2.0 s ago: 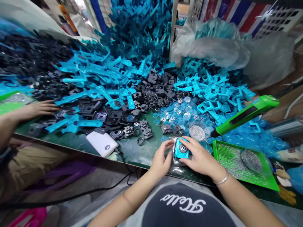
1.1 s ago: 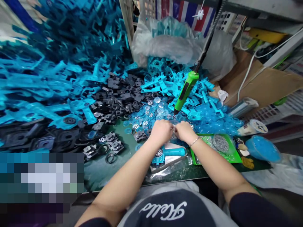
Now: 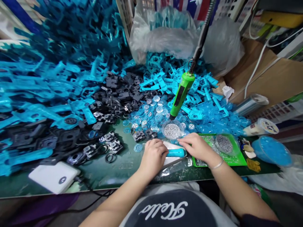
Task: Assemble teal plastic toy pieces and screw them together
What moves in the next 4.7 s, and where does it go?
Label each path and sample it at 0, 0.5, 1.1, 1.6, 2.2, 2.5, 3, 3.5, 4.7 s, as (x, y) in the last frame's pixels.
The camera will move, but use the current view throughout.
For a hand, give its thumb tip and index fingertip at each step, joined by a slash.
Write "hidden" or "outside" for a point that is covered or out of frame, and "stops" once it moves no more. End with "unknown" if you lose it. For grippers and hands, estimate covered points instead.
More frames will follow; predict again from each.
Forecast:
teal toy launcher with round emblem: (169, 153) (170, 153) (159, 154) (162, 154) (162, 154) (162, 154) (159, 153) (157, 153) (156, 156)
green electric screwdriver: (181, 95) (181, 95) (181, 95) (181, 95) (198, 126) (198, 134) (187, 135) (186, 144) (153, 122)
left hand: (167, 151)/(168, 153) (170, 152)/(168, 155) (169, 128)/(170, 131) (163, 126)/(167, 126) (150, 143)/(152, 146) (150, 146)/(152, 145) (156, 164)/(155, 146) stops
right hand: (178, 142)/(176, 145) (174, 130)/(174, 134) (165, 159)/(163, 162) (178, 124)/(187, 114) (199, 144)/(182, 134) (193, 151)/(182, 143) (185, 156)/(170, 146) (182, 169)/(163, 154) (146, 135)/(141, 136)

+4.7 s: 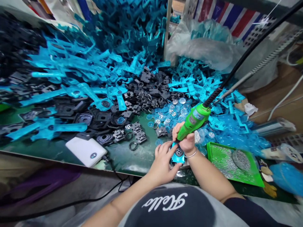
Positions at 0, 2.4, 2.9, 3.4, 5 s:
green electric screwdriver: (193, 122) (228, 113) stops
teal plastic toy shell: hidden (266, 99) (151, 138) (148, 142) hidden
black plastic mechanism block: hidden (173, 133) (173, 133) (182, 140) hidden
right hand: (190, 133)/(177, 133) (279, 102)/(262, 104) (176, 141)/(174, 135) (190, 142)/(187, 145) (209, 159)/(213, 140)

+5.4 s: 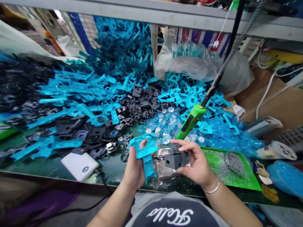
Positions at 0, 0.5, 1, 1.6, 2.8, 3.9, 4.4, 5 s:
green electric screwdriver: (190, 122) (190, 122) (190, 122) (190, 122) (190, 122) (243, 152) (238, 152) (240, 153)
teal plastic toy shell: (145, 153) (161, 153) (167, 162) (165, 147) (168, 166) (179, 172) stops
black plastic mechanism block: (176, 158) (174, 153) (175, 163) (170, 156) (164, 152) (182, 160) stops
left hand: (137, 145)/(149, 139) (147, 144)/(172, 143) (162, 144)/(168, 140) (159, 148)/(168, 144) (170, 152)/(171, 151) (189, 160)/(186, 157) stops
right hand: (175, 170)/(180, 151) (182, 161)/(170, 158) (178, 168)/(168, 161) (177, 161)/(173, 146) (181, 138)/(184, 125) (239, 164)/(223, 155) (236, 163)/(221, 156) (236, 164)/(222, 156)

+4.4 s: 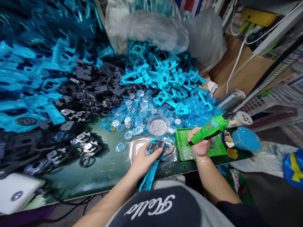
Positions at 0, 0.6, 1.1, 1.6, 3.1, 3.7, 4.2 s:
green electric screwdriver: (209, 130) (211, 131) (224, 128) (215, 128) (181, 100) stops
teal plastic toy shell: (153, 163) (152, 164) (153, 164) (154, 164) (145, 166) (152, 136) (135, 143)
black plastic mechanism block: (157, 147) (157, 147) (159, 148) (160, 147) (143, 154) (152, 141) (133, 150)
left hand: (163, 148)/(160, 144) (164, 147)/(161, 143) (165, 149)/(164, 144) (163, 148)/(163, 145) (145, 153)/(147, 143) (151, 142)/(152, 124) (129, 153)/(135, 132)
right hand: (207, 141)/(194, 136) (207, 143)/(195, 136) (220, 143)/(201, 134) (212, 153)/(179, 136) (243, 124)/(245, 126) (149, 146)/(156, 143) (129, 156)/(128, 153)

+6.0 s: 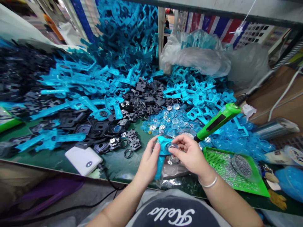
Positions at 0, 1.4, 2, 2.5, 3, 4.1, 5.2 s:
teal plastic toy shell: (163, 150) (167, 149) (171, 154) (168, 148) (182, 146) (186, 152) (189, 152)
round emblem disc: (170, 148) (169, 152) (172, 156) (170, 146) (184, 146) (187, 151) (188, 155)
clear blue round cover: hidden hidden hidden hidden (192, 153) (197, 161) hidden
left hand: (161, 141)/(162, 139) (168, 154)/(166, 152) (170, 158)/(167, 146) (166, 146)/(165, 137) (186, 153)/(179, 138) (195, 163)/(186, 148) (191, 162)/(185, 147)
right hand: (168, 150)/(170, 141) (171, 151)/(174, 137) (168, 160)/(167, 145) (177, 162)/(180, 148) (195, 155)/(194, 149) (201, 165)/(200, 159) (189, 152)/(201, 155)

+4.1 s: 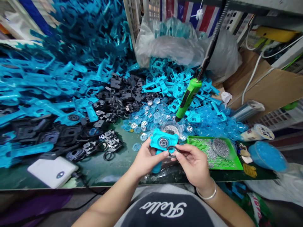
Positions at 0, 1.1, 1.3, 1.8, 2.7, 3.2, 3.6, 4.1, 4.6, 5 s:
teal plastic toy shell: (162, 144) (166, 144) (163, 146) (147, 166) (160, 160) (162, 163) (169, 160) (186, 159) (173, 163) (172, 164)
black plastic mechanism block: hidden hidden hidden (147, 158) (157, 150) (160, 154) (165, 151) (182, 159) (169, 154) (169, 154)
left hand: (170, 153)/(163, 140) (167, 152)/(164, 139) (164, 148)/(163, 140) (148, 150)/(160, 154) (157, 145)/(162, 144) (160, 149)/(166, 151) (166, 149)/(175, 146) (189, 171)/(189, 154) (175, 161)/(173, 151) (173, 160)/(173, 151)
right hand: (176, 154)/(174, 148) (164, 143)/(177, 144) (166, 145)/(166, 133) (165, 151)/(167, 141) (184, 138)/(183, 137) (199, 125)/(201, 127) (212, 126)/(210, 130) (211, 146)/(208, 149) (223, 146)/(223, 147) (224, 142)/(225, 143)

